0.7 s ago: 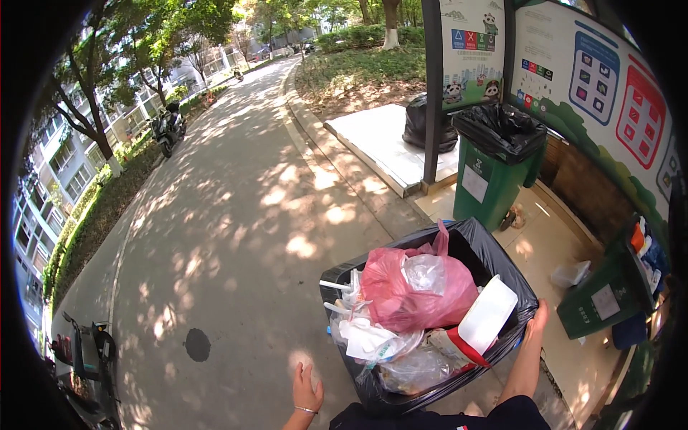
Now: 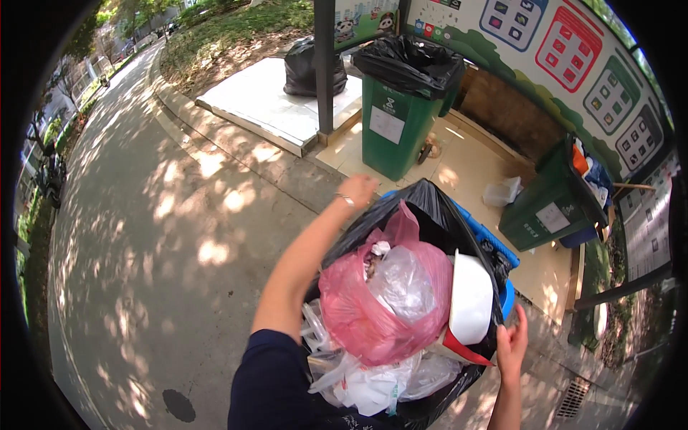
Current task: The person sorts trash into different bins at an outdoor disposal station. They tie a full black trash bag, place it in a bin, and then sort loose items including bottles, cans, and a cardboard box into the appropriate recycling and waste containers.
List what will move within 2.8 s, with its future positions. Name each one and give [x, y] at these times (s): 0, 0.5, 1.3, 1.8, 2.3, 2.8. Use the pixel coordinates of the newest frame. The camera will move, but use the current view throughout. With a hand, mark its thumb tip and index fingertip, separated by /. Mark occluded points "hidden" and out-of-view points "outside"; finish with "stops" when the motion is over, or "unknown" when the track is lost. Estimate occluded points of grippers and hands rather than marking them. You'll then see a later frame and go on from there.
full black trash bag: [400, 312] [416, 292] [395, 312] [400, 311] [427, 302] [412, 300]
left hand: [377, 183]/[368, 184] [437, 174]/[435, 180] [295, 314]/[311, 317] [283, 326]/[287, 332] [362, 314]/[347, 326] [212, 282]/[217, 285]
right hand: [502, 330]/[517, 309] [461, 358]/[458, 354] [451, 408]/[443, 398] [421, 411]/[411, 410] [547, 373]/[540, 371] [510, 340]/[505, 326]

